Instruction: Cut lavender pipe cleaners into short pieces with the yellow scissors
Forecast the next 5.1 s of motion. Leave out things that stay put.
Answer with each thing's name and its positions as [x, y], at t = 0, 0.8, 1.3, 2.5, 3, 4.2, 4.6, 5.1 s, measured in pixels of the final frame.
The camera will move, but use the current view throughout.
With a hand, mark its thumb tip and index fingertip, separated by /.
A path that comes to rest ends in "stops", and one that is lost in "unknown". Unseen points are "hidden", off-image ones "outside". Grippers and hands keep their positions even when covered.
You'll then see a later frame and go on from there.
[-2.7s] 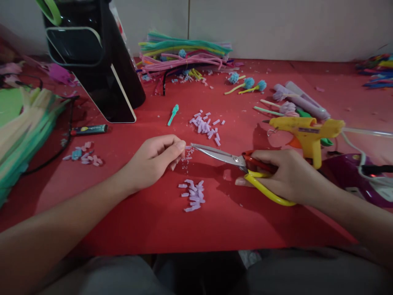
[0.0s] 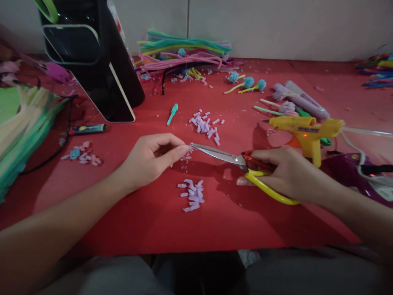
yellow and red handled scissors: [243, 161] [243, 162] [243, 162] [247, 161] [270, 161] [301, 159] [289, 171] [275, 170]
short lavender pipe cleaner piece: hidden hidden hidden hidden hidden [229, 139] [208, 155] [213, 146]
left hand: [149, 144]/[145, 152] [149, 144]/[146, 152] [149, 144]/[146, 152] [148, 149]/[144, 159] [140, 158]/[132, 163] [170, 130]/[167, 133] [144, 139]/[137, 136] [128, 134]/[126, 150]
right hand: [198, 177]/[227, 169] [197, 177]/[228, 168] [197, 177]/[227, 169] [196, 170]/[228, 165] [200, 167]/[233, 165] [216, 161]/[257, 163] [204, 176]/[235, 175] [191, 167]/[204, 171]

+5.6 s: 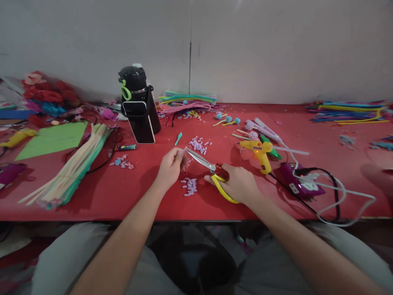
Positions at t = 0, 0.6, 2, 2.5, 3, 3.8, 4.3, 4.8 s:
right hand: [167, 171]/[184, 174] [169, 171]/[186, 174] [174, 171]/[192, 169] [174, 169]/[194, 169] stops

